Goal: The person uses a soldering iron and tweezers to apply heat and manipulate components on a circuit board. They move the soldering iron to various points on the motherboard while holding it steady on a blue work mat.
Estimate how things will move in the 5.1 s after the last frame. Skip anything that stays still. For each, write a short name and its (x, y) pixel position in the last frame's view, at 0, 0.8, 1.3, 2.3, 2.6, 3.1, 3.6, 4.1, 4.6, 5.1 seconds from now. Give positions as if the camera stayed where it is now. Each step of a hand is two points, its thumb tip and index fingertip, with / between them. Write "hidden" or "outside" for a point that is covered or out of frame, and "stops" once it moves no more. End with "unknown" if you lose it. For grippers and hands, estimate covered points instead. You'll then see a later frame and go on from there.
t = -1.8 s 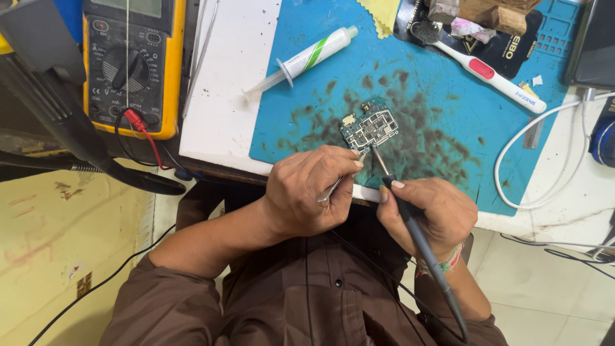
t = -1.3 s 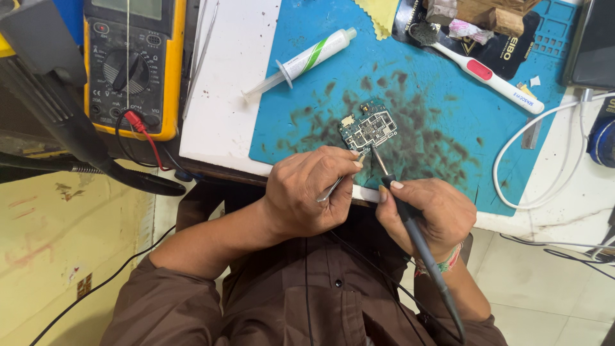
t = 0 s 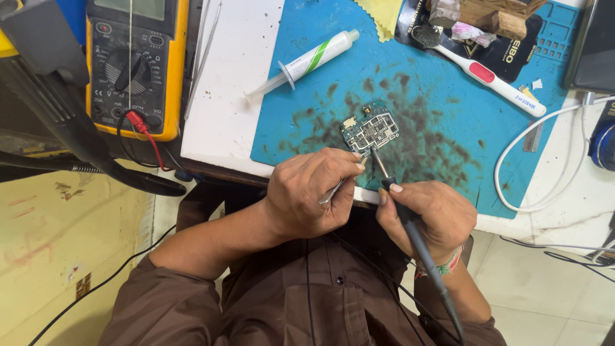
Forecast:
metal tweezers: (341, 181) (341, 181) (342, 181) (341, 181) (341, 180) (323, 170) (331, 108) stops
left hand: (355, 173)/(354, 165) (355, 174)/(354, 166) (354, 174)/(353, 165) (355, 174)/(353, 166) (354, 173)/(353, 165) (347, 156)/(346, 146) (293, 122)/(326, 105) (355, 174)/(348, 155) (359, 174)/(353, 155) (360, 175)/(355, 156)

